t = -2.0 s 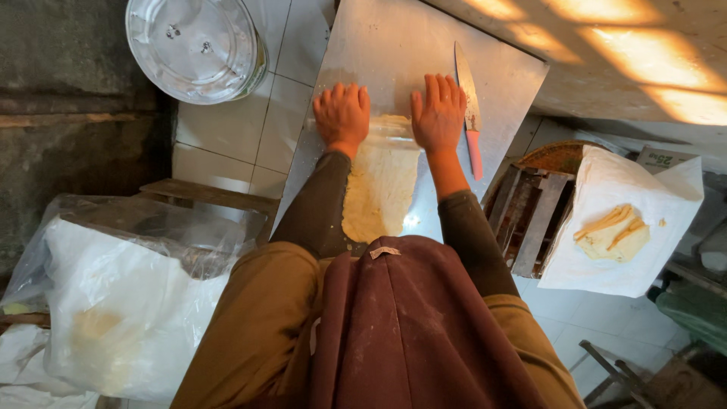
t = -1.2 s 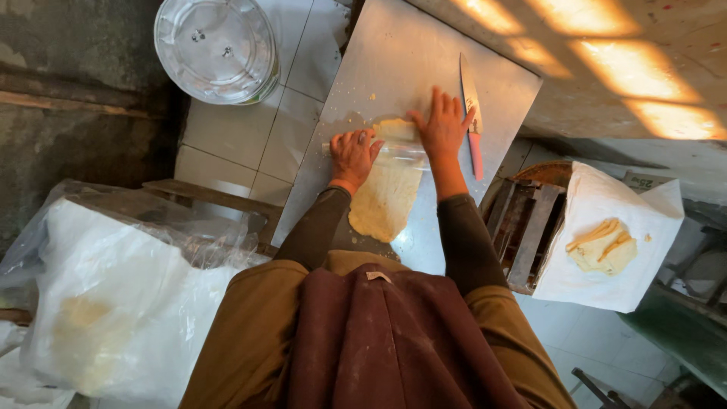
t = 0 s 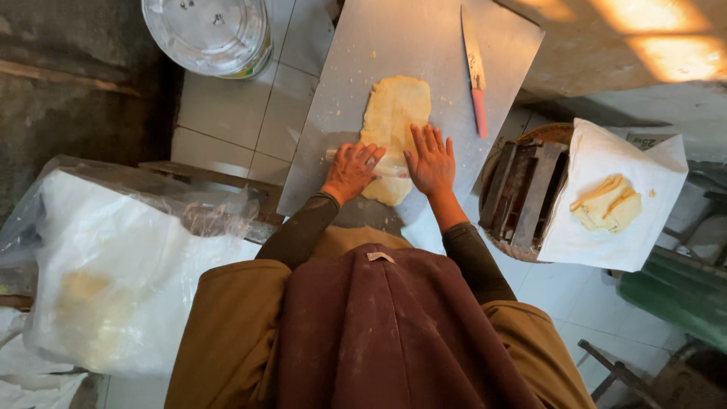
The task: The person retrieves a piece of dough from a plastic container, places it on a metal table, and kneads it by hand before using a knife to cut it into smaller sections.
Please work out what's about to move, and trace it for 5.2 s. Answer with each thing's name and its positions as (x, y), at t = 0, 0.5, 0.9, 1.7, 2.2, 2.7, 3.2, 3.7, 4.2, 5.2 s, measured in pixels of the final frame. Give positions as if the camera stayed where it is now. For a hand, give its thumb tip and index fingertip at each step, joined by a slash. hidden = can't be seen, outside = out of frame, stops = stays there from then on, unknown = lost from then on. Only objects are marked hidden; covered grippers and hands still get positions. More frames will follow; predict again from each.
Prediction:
clear glass bottle: (386, 166) (391, 191) (387, 203) (471, 61) (471, 50) stops
knife with pink handle: (475, 75) (475, 75) (475, 75) (475, 75) (472, 72) (496, 101) (406, 151) (400, 146) (410, 148) (516, 122)
flat rolled dough sheet: (393, 136) (396, 143) (405, 145) (386, 135) (386, 135) (386, 135) (383, 134) (383, 134) (382, 134) (390, 137)
cut half of dough sheet: hidden hidden hidden hidden hidden hidden hidden hidden (374, 164) (389, 168)
left hand: (379, 178)/(383, 148) (377, 198)/(387, 172) (370, 205)/(385, 184) (371, 220)/(392, 210) (372, 220)/(391, 202) (381, 210)/(399, 193) (384, 218)/(401, 195) (384, 215)/(400, 193) (383, 214)/(400, 193) (368, 153)/(349, 138)
right hand: (406, 154)/(416, 127) (400, 202)/(413, 176) (401, 217)/(411, 189) (438, 73)/(483, 51) (452, 105)/(472, 82) (492, 124)/(496, 120) (417, 161)/(420, 153) (414, 154)/(418, 149) (426, 157)/(429, 152) (512, 147)/(523, 139)

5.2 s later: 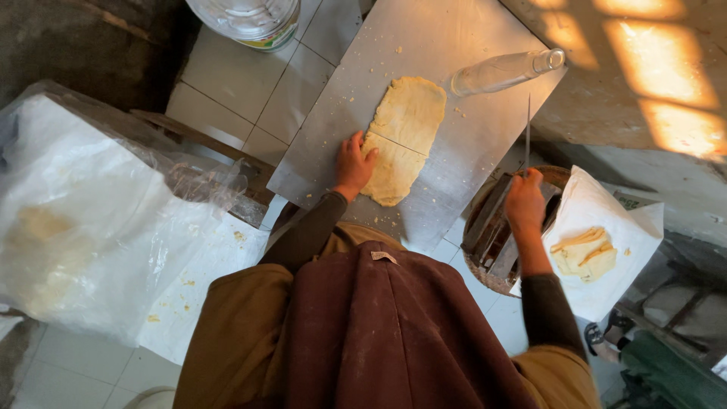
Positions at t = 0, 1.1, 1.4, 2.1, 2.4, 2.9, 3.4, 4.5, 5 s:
knife with pink handle: (527, 153) (488, 125) (504, 147) (424, 154) (446, 163) (508, 170) (486, 147) stops
flat rolled dough sheet: (401, 140) (403, 139) (403, 138) (405, 143) (405, 142) (413, 112) (413, 112) (404, 110) (400, 108)
cut half of dough sheet: (393, 170) (394, 171) (392, 170) (392, 176) (392, 174) (395, 175) (401, 184) (410, 109) (408, 107)
left hand: (376, 151)/(360, 132) (379, 137)/(372, 129) (377, 143)/(369, 130) (376, 148)/(372, 137) (376, 148)/(372, 137) (387, 161)/(385, 146) (386, 186)/(393, 175) (367, 161)/(364, 114) (367, 161)/(365, 112)
right hand: (518, 176)/(529, 172) (470, 150)/(488, 136) (495, 162)/(505, 159) (443, 170)/(440, 166) (462, 174)/(457, 170) (495, 172)/(504, 167) (422, 185)/(421, 172) (429, 116)/(444, 127) (420, 112)/(426, 114)

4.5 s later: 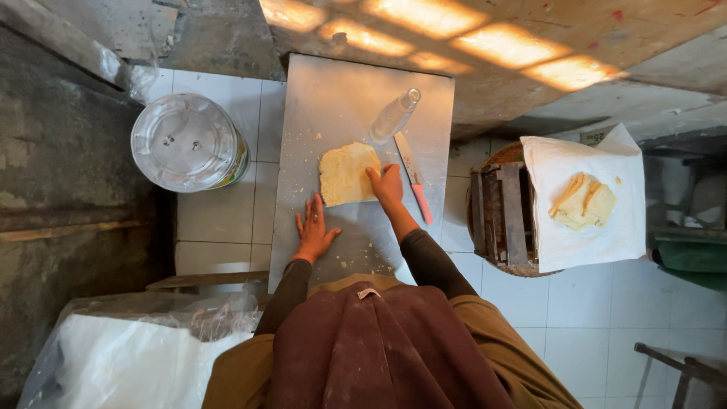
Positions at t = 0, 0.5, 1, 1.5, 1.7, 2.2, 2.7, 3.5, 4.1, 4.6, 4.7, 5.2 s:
flat rolled dough sheet: (348, 174) (345, 173) (402, 229) (640, 212) (580, 195) stops
cut half of dough sheet: (350, 172) (348, 171) (403, 227) (641, 210) hidden hidden hidden hidden hidden hidden hidden hidden
clear plastic cover sheet: (136, 352) (136, 352) (136, 352) (136, 352) (136, 352) (136, 352) (136, 352) (136, 352) (136, 352) (136, 352) (136, 352) outside
left hand: (340, 231)/(315, 197) (339, 231)/(315, 195) (340, 231)/(315, 195) (340, 233)/(315, 197) (339, 233)/(318, 198) (336, 233)/(321, 203) (286, 271)/(267, 257) (311, 373)/(289, 378) (301, 387)/(283, 402) outside outside outside
right hand: (368, 169)/(387, 169) (359, 170)/(366, 168) (411, 231)/(416, 218) (649, 230)/(644, 229) (550, 249)/(549, 251) (502, 248)/(504, 249) (361, 242)/(355, 227) (355, 248)/(348, 231) (357, 244)/(349, 229) (289, 335)/(283, 330) (277, 368)/(271, 364) (186, 383)/(192, 378)

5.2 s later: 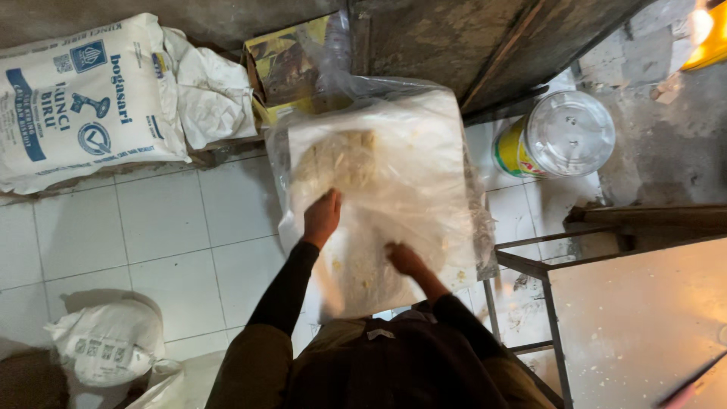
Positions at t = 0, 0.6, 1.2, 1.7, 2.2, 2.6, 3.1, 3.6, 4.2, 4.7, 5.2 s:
thick oblong dough piece: hidden hidden (363, 161) (363, 175) (413, 288) (504, 366) outside (646, 400) (636, 376) (624, 365) (634, 376)
clear plastic cover sheet: (369, 182) (356, 127) (361, 133) (360, 148) (439, 169) stops
left hand: (339, 199)/(337, 195) (343, 104)/(342, 94) (346, 102)/(346, 93) (347, 135)/(352, 115) (354, 258)/(364, 250) (340, 272)/(359, 273) (401, 298)/(400, 289) (541, 358)/(548, 352) (605, 368)/(607, 360) (602, 366)/(616, 347) (598, 372)/(624, 360)
right hand: (385, 256)/(385, 257) (367, 156)/(372, 138) (383, 156)/(385, 148) (370, 155)/(373, 157) (414, 286)/(414, 279) (509, 373)/(511, 359) outside/(649, 402) (608, 399)/outside (619, 379)/(631, 379) (588, 373)/(626, 381) (602, 381)/(639, 395)

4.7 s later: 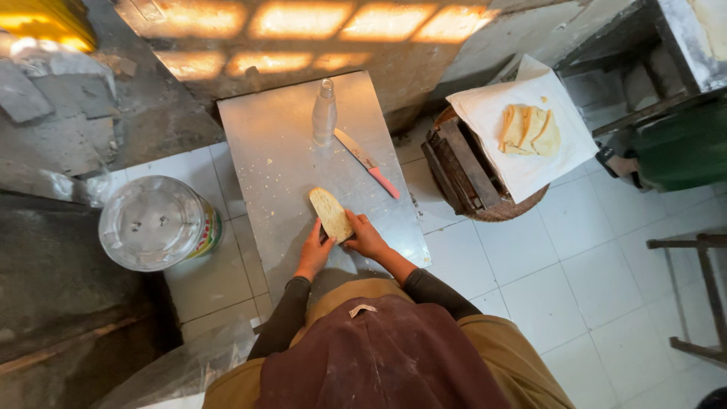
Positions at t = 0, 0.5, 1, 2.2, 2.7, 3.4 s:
thick oblong dough piece: (331, 215) (336, 213) (333, 212) (333, 224) (327, 214) (340, 228)
left hand: (335, 237)/(318, 215) (341, 244)/(326, 214) (335, 245)/(332, 219) (322, 212)/(316, 196) (326, 230)/(308, 210) (334, 235)/(317, 212)
right hand: (346, 245)/(347, 209) (347, 245)/(352, 210) (348, 242)/(340, 217) (314, 184)/(320, 184) (278, 193)/(278, 177) (307, 196)/(309, 172)

